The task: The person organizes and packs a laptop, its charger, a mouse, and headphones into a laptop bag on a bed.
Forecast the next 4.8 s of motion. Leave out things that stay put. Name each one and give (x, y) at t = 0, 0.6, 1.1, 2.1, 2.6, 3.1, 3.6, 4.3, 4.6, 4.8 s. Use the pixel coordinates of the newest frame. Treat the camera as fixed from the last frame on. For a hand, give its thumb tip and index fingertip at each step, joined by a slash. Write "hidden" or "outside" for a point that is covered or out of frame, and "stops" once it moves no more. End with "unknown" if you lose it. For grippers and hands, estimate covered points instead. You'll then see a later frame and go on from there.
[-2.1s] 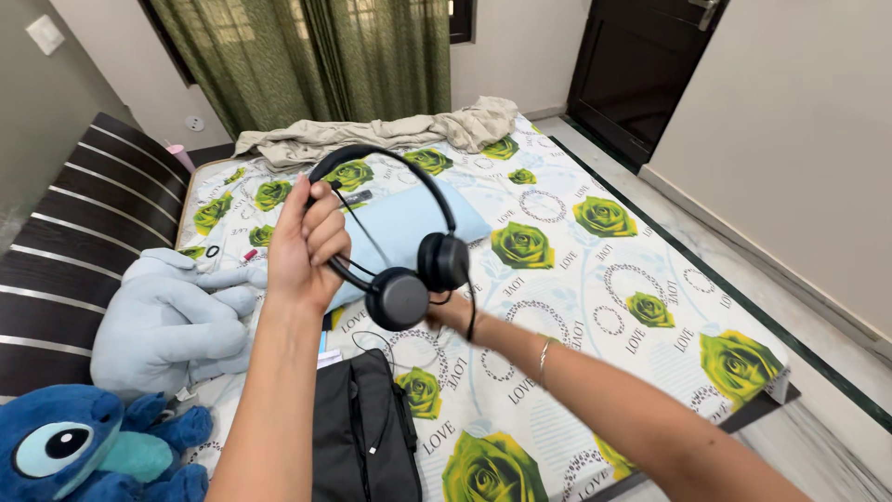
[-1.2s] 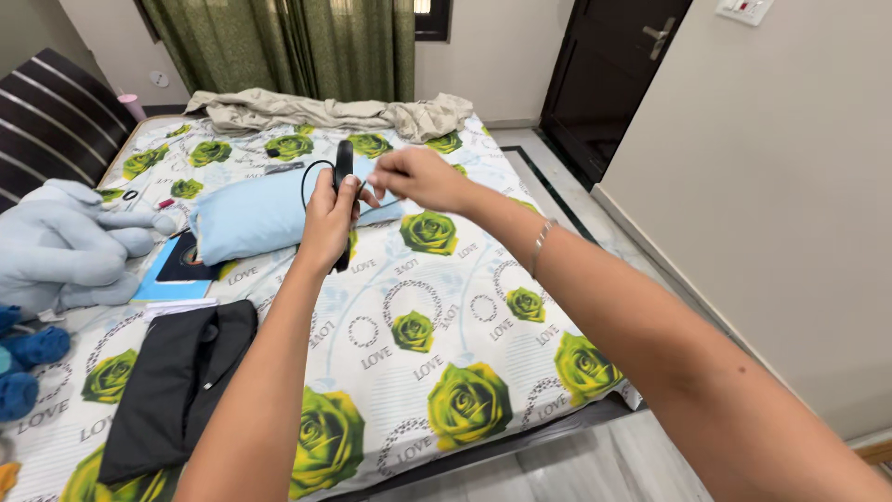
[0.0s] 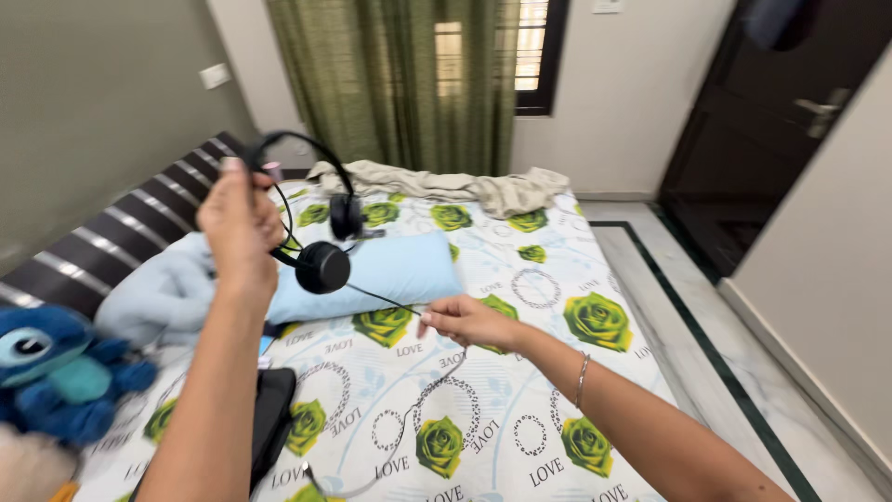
black wired headphones: (307, 216) (470, 343) (439, 416) (499, 419) (441, 326) (462, 348) (485, 371) (372, 391) (268, 424) (175, 465)
left hand: (228, 166)/(256, 190) (433, 281)/(430, 297) (468, 369)/(459, 389) (495, 349)/(492, 368) (356, 309)/(398, 349) (409, 297)/(412, 329) (445, 351)/(431, 392) (286, 394)/(295, 454) (122, 450)/outside (16, 477)/outside
right hand: (423, 320)/(421, 338) (454, 325)/(442, 309) (462, 258)/(455, 253) (548, 311)/(538, 302) (485, 348)/(478, 364) (514, 384)/(499, 380) (474, 311)/(465, 335) (435, 367)/(421, 374) (366, 392)/(341, 411) (300, 377)/(267, 428)

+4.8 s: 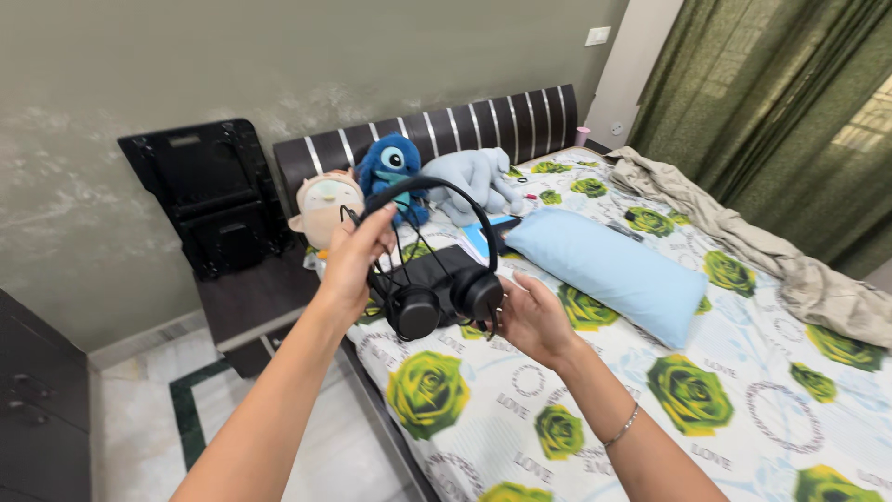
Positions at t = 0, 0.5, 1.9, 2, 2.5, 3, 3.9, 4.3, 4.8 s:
black wired headphones: (432, 262) (340, 240) (495, 212) (504, 226) (492, 232) (434, 198) (431, 260) (425, 252) hidden
black laptop bag: (432, 276) (432, 276) (432, 276) (432, 276) (425, 274) (418, 253) (419, 257) (426, 272) (426, 277)
left hand: (387, 207)/(376, 241) (378, 239)/(369, 249) (459, 299)/(466, 286) (445, 337)/(455, 333) (456, 282)/(452, 281) (425, 217)/(422, 221) (424, 225)/(421, 226) (426, 227)/(423, 228) (431, 221)/(427, 221)
right hand: (517, 274)/(478, 288) (383, 278)/(408, 219) (523, 250)/(525, 254) (532, 262)/(536, 267) (520, 265)/(521, 270) (466, 228)/(476, 234) (458, 263)/(460, 268) (460, 254)/(483, 267) (452, 280)/(470, 277)

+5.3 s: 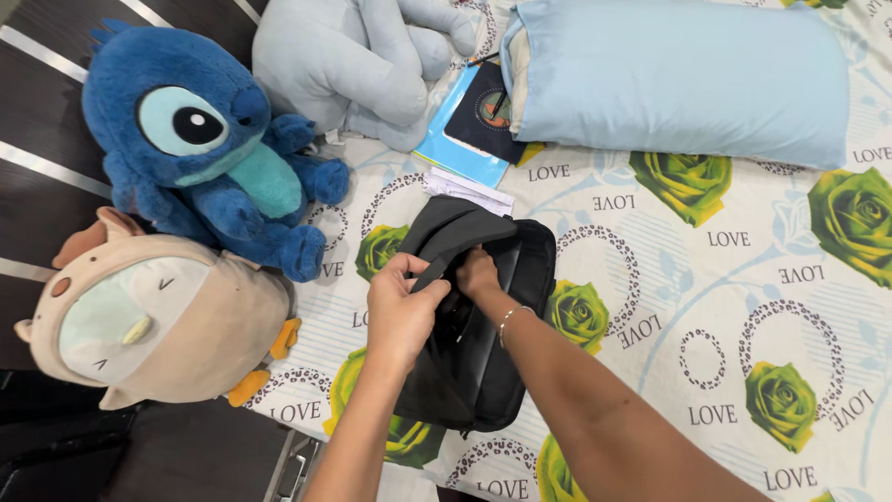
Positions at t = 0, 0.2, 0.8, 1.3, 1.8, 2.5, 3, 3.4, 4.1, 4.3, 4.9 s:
dark mouse pad with round print: (488, 113) (488, 113) (488, 113) (488, 113) (489, 110) (480, 136) (512, 266) (531, 324) (563, 333) (548, 335) (543, 310)
left hand: (443, 283)/(434, 276) (483, 290)/(473, 285) (514, 258)/(501, 240) (494, 273)/(477, 207) (492, 269)/(476, 209) (490, 260)/(467, 215) (458, 244)/(466, 252) (490, 333)/(487, 299) (463, 332)/(475, 310) (455, 337)/(465, 297) (487, 341)/(480, 301)
right hand: (459, 267)/(472, 242) (468, 273)/(470, 264) (551, 270)/(539, 272) (527, 217)/(537, 191) (504, 159)/(517, 151) (533, 150)/(520, 149) (535, 324)/(539, 330) (569, 314)/(549, 316) (601, 331)/(591, 311) (586, 332)/(578, 306) (574, 308)/(567, 289)

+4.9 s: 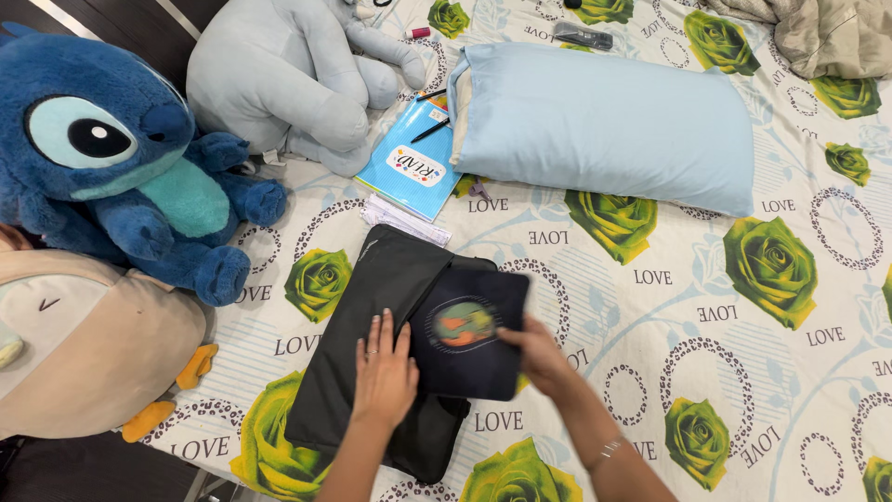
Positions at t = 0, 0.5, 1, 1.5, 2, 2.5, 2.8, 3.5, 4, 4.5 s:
black laptop bag: (387, 351) (387, 351) (394, 346) (396, 349) (397, 348) (400, 348) (400, 348) (389, 353) (311, 313) (322, 320)
dark mouse pad with round print: (467, 330) (583, 337) (497, 388) (506, 359) (473, 367) (481, 330) (483, 354) (433, 346) hidden hidden
left hand: (411, 363)/(405, 322) (445, 366)/(465, 337) (410, 361)/(433, 318) (443, 407)/(457, 339) (435, 409)/(454, 341) (474, 400)/(465, 342) (461, 412)/(465, 347) (389, 366)/(404, 313) (284, 345)/(273, 332) (267, 371)/(274, 354)
right hand: (499, 328)/(494, 310) (616, 341)/(610, 322) (519, 371)/(508, 355) (517, 350)/(508, 333) (462, 340)/(462, 316) (476, 340)/(474, 331) (494, 358)/(489, 347) (462, 340)/(456, 332) (355, 322)/(362, 340) (363, 336)/(373, 350)

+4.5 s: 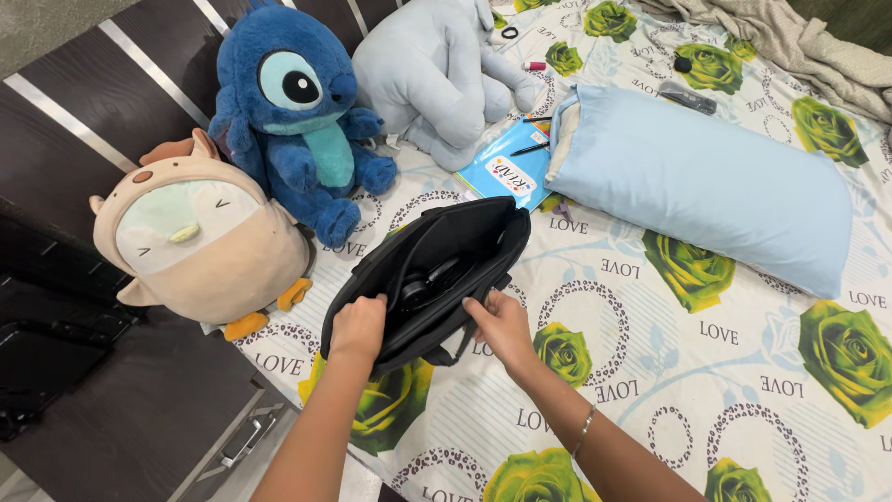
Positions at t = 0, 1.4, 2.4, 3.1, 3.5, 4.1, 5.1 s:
black laptop bag: (429, 282) (417, 253) (424, 271) (439, 284) (454, 298) (453, 317) (438, 316)
left hand: (371, 312)/(378, 301) (330, 352)/(315, 326) (336, 354)/(321, 350) (315, 350)/(361, 346) (343, 344)/(375, 349) (373, 359)/(386, 369) (338, 376)/(355, 377)
right hand: (468, 300)/(470, 316) (329, 317)/(316, 311) (515, 203)/(524, 204) (323, 327)/(349, 299) (347, 342)/(354, 323) (444, 257)/(446, 243) (531, 245)/(527, 238)

